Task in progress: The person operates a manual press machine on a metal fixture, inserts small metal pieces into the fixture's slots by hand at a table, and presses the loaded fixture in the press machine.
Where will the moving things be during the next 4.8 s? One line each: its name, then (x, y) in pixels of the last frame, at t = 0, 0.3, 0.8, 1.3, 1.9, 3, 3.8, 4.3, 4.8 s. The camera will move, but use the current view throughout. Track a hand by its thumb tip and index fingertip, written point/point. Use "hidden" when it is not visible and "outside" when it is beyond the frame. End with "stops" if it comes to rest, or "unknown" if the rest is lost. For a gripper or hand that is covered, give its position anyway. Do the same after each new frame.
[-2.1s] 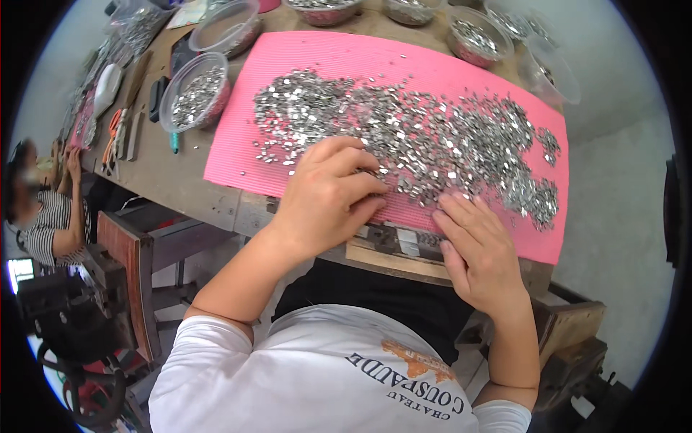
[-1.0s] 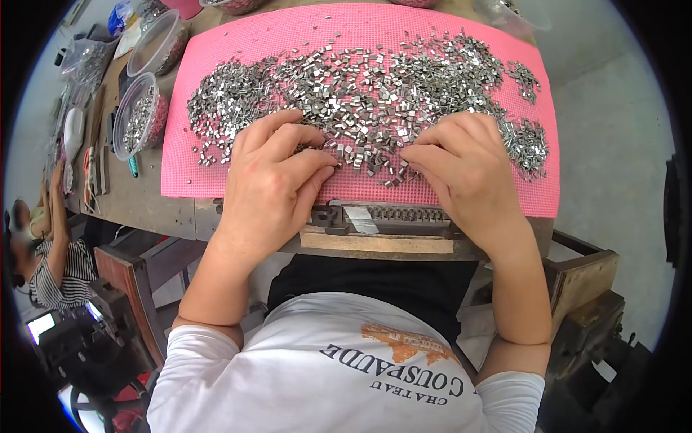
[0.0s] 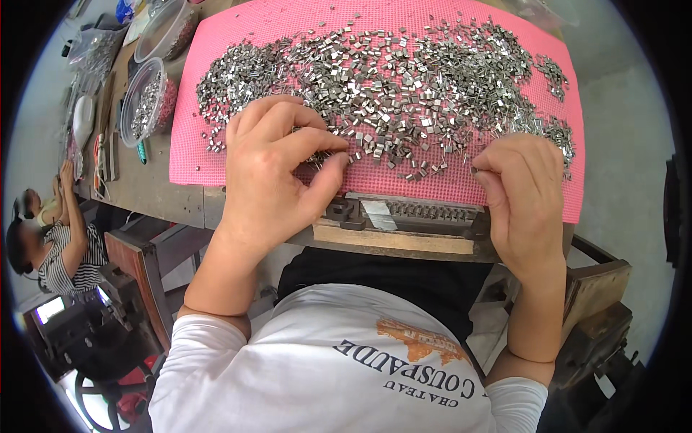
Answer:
small silver metal link: (475, 170) (477, 181) (468, 204) (419, 209) hidden hidden hidden hidden hidden
small silver metal link: hidden hidden (358, 148) (360, 154) (402, 209) hidden hidden hidden hidden
left hand: (333, 160)/(336, 149) (345, 168)/(343, 155) (344, 151)/(342, 144) (339, 158)/(346, 146) (378, 215)/(391, 203) (352, 161)/(375, 147) (348, 173)/(363, 165) stops
right hand: (480, 173)/(484, 165) (484, 182)/(488, 174) (474, 207)/(478, 197) (424, 218)/(427, 209) (413, 228)/(419, 221) (464, 204)/(465, 192) (433, 170)/(429, 160) (432, 168)/(424, 156) (423, 162)/(424, 153)

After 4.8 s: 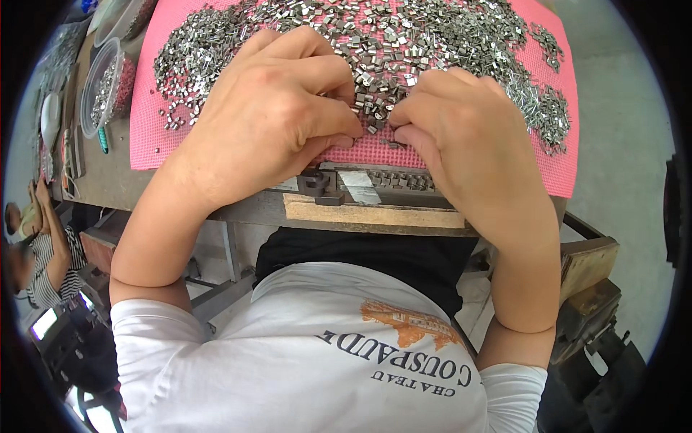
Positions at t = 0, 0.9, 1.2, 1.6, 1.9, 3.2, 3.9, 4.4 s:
left hand: (329, 141)/(341, 128) (361, 165)/(371, 154) (387, 183)/(402, 176) (377, 188)/(393, 165) (329, 133)/(338, 111) (342, 136)/(355, 123) (317, 149)/(327, 131) (359, 164)/(369, 151)
right hand: (410, 128)/(411, 119) (442, 192)/(446, 184) (427, 194)/(436, 195) (433, 197)/(437, 187) (461, 174)/(455, 160) (427, 144)/(423, 133) (415, 149)/(405, 143) (455, 148)/(455, 142)

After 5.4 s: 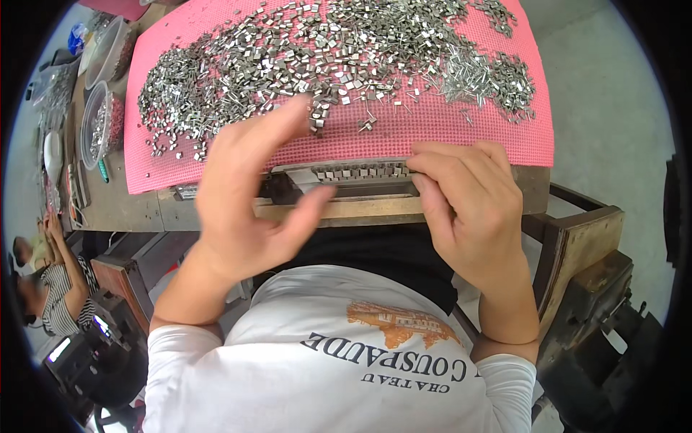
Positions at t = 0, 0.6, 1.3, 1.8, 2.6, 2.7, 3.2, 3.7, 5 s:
slotted metal fixture with lever: (341, 178) (341, 178) (335, 181) (383, 174) (371, 188) (374, 183) (352, 182) stops
left hand: (311, 187)/(304, 106) (206, 211)/(184, 164) (198, 210)/(163, 199) (380, 229)/(432, 221) (345, 204)/(370, 187) (343, 196)/(364, 175) (333, 135)/(353, 129) (337, 124)/(330, 112) (358, 183)/(360, 176)
right hand: (421, 178)/(417, 164) (411, 173)/(412, 165) (411, 172)/(409, 164) (450, 186)/(471, 146) (424, 224)/(431, 201) (425, 216)/(433, 194) (504, 126)/(508, 120) (511, 141)/(522, 133) (410, 185)/(408, 175)

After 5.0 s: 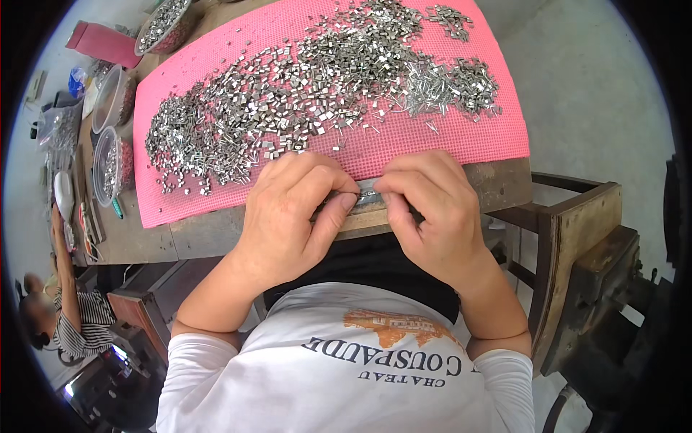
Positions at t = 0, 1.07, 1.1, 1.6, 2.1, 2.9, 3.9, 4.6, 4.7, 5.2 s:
slotted metal fixture with lever: (362, 199) (362, 199) (362, 199) (362, 199) (362, 199) (362, 199) (381, 191) (265, 211) stops
left hand: (345, 198)/(345, 192) (338, 148)/(336, 143) (337, 147)/(333, 143) (331, 162)/(314, 156) (318, 164)/(315, 157) (350, 192)/(349, 185) (353, 202)/(357, 178) (217, 195)/(215, 182) (222, 194)/(221, 182) (231, 188)/(234, 174)
right hand: (392, 195)/(386, 186) (378, 162)/(379, 152) (374, 159)/(374, 150) (359, 135)/(357, 127) (405, 187)/(398, 174) (386, 193)/(380, 184) (420, 182)/(412, 157) (297, 178)/(283, 167) (278, 174)/(269, 167) (276, 154)/(272, 149)

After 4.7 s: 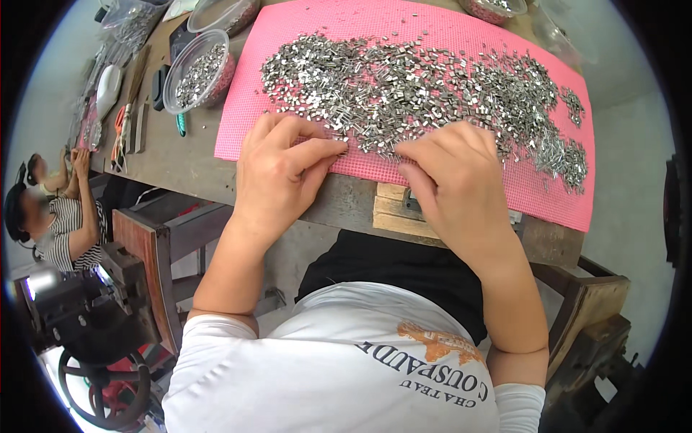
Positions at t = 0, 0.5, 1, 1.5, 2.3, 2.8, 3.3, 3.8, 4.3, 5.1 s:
thin metal pin: hidden (420, 143) (469, 186) (459, 207) hidden hidden hidden hidden hidden hidden
left hand: (325, 160)/(334, 148) (341, 158)/(355, 146) (348, 165)/(351, 159) (389, 178)/(392, 171) (420, 203)/(426, 196) (425, 204)/(436, 197) (361, 153)/(371, 138) (357, 165)/(363, 153) (347, 170)/(350, 160) (426, 200)/(432, 195)
right hand: (410, 167)/(407, 158) (425, 150)/(429, 145) (468, 193)/(475, 185) (469, 214)/(469, 205) (456, 215)/(461, 205) (469, 214)/(475, 191) (466, 213)/(470, 195) (400, 161)/(398, 157) (452, 174)/(453, 166) (467, 215)/(474, 209)

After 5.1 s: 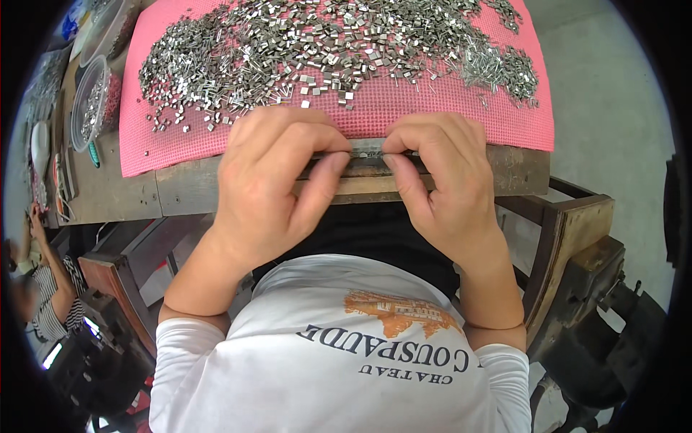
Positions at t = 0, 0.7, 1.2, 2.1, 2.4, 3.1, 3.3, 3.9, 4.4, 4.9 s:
slotted metal fixture with lever: (369, 158) (369, 158) (369, 158) (369, 158) (369, 158) (369, 158) (369, 158) (369, 158) (394, 154) (363, 157)
left hand: (331, 153)/(333, 146) (351, 156)/(354, 149) (340, 160)/(352, 143) (265, 126)/(260, 117) (260, 122)/(255, 113) (268, 134)/(269, 125) (284, 132)/(281, 127) (358, 153)/(362, 144) (358, 156)/(370, 149) (306, 122)/(306, 84)
right hand: (393, 159)/(395, 150) (389, 157)/(389, 147) (397, 159)/(387, 136) (302, 110)/(286, 103) (307, 101)/(298, 92) (411, 161)/(415, 155) (409, 160)/(410, 153) (405, 156)/(408, 149) (440, 150)/(439, 129) (453, 149)/(453, 131)

